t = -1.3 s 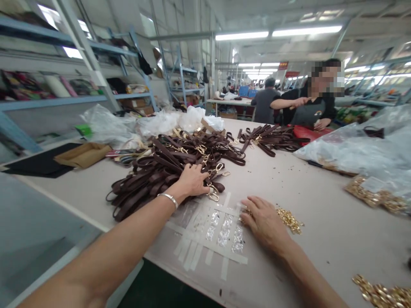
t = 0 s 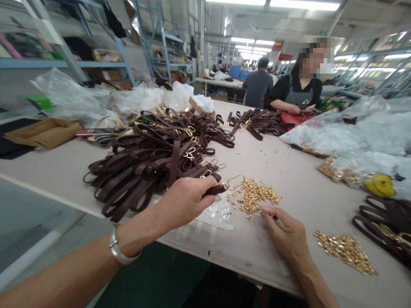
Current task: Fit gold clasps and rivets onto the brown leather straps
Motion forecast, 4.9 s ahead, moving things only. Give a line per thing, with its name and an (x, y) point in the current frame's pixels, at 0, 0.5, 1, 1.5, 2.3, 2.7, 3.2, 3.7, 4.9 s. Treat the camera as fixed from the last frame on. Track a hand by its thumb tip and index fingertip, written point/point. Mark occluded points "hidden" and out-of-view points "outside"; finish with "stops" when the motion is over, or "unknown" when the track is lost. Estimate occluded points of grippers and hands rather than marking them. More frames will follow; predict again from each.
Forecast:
brown leather strap with gold clasp: (213, 190) (229, 234) (245, 242) (246, 248) (251, 251) (257, 256) (258, 249) (255, 253) (397, 232)
left hand: (211, 195)/(214, 194) (231, 241)/(238, 241) (249, 250)/(259, 242) (245, 256)/(261, 242) (252, 255)/(259, 255) (268, 268)/(267, 258) (266, 259)/(269, 253) (256, 260)/(268, 257) (207, 198)/(208, 192)
right hand: (265, 214)/(261, 210) (270, 222)/(270, 222) (252, 246)/(249, 244) (252, 250)/(255, 252) (334, 255)/(333, 250) (331, 249)/(327, 244) (281, 261)/(283, 258) (267, 262)/(271, 258) (343, 232)/(342, 227)

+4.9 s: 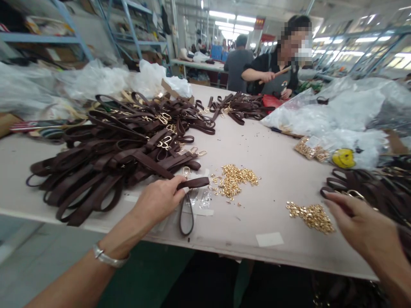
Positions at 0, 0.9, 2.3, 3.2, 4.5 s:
brown leather strap with gold clasp: (190, 183) (175, 222) (202, 247) (213, 242) (239, 239)
left hand: (183, 189)/(185, 183) (162, 211)/(162, 200) (202, 249)/(214, 236) (206, 252)/(222, 230) (240, 242)/(247, 244)
right hand: (310, 203)/(310, 199) (241, 210)/(241, 211) (211, 244)/(210, 245) (222, 246)/(219, 248) (299, 218)/(289, 211)

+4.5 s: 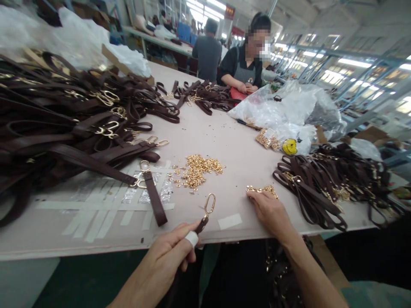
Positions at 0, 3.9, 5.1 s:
brown leather strap with gold clasp: (154, 197) (153, 204) (154, 212)
left hand: (197, 233)/(206, 233) (144, 184)/(146, 173) (154, 217)/(163, 207)

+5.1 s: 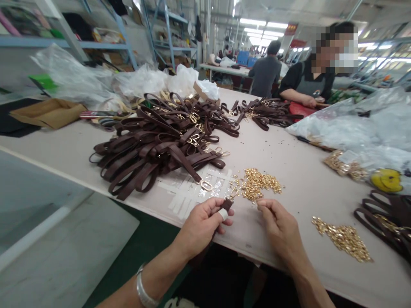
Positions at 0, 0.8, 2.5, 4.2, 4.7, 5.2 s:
brown leather strap with gold clasp: (223, 210) (243, 227) hidden (283, 236) hidden hidden
left hand: (228, 214)/(233, 208) (238, 233)/(255, 222) unknown
right hand: (259, 207)/(254, 208) (249, 233)/(247, 234) (298, 228)/(300, 227) (291, 238)/(289, 224) unknown

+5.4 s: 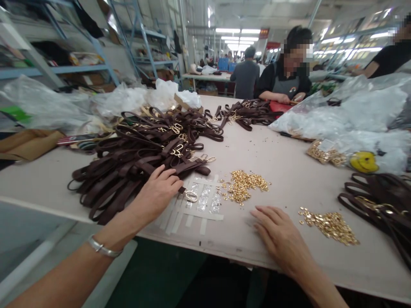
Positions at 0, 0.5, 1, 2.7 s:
brown leather strap with gold clasp: (173, 186) (191, 205) (225, 225) (235, 234)
left hand: (172, 186)/(181, 188) (197, 207)/(203, 194) (227, 234)/(238, 229) (245, 242)/(243, 234)
right hand: (259, 223)/(252, 211) (248, 216)/(246, 212) (235, 235)/(233, 234) (300, 219)/(295, 215)

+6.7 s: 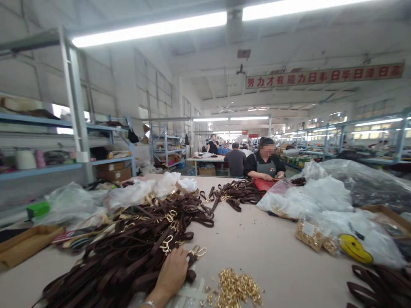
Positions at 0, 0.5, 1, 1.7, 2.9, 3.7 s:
brown leather strap with gold clasp: hidden hidden (190, 273) (183, 300) (176, 282) outside
brown leather strap with gold clasp: hidden hidden hidden outside (167, 305) (167, 305)

